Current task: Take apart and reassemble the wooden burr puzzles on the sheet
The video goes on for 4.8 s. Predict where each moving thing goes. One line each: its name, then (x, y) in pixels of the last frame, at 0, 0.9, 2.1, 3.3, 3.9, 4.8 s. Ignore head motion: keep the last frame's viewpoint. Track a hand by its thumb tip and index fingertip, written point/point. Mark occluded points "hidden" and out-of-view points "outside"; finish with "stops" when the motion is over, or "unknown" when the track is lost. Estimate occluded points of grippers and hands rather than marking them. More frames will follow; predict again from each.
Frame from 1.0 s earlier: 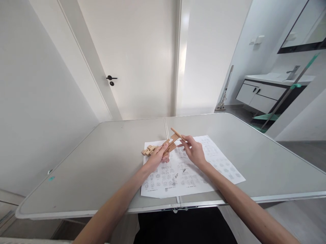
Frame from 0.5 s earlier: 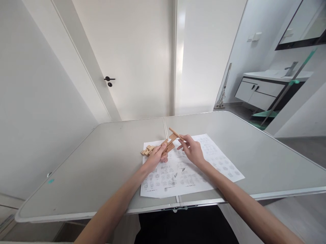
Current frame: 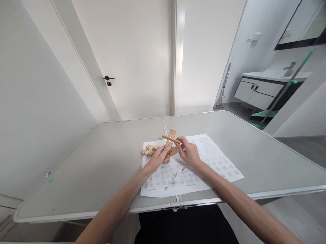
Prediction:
flat wooden puzzle slat (central piece): (170, 141) (170, 143) (170, 142) (170, 143) (166, 140) (175, 148)
slotted wooden puzzle slat (crosspiece): (171, 139) (172, 138) (172, 138) (172, 138) (167, 136) (178, 146)
notched brown wooden puzzle slat: (175, 150) (175, 150) (175, 150) (175, 150) (175, 150) (186, 140)
left hand: (172, 145)/(170, 153) (173, 147)/(168, 155) (173, 147)/(170, 155) (173, 147)/(169, 155) (169, 143)/(166, 152) (173, 152)/(173, 159)
right hand: (177, 144)/(176, 142) (177, 142)/(176, 141) (177, 142)/(176, 142) (177, 142)/(176, 141) (177, 140)/(178, 143) (191, 129)/(192, 137)

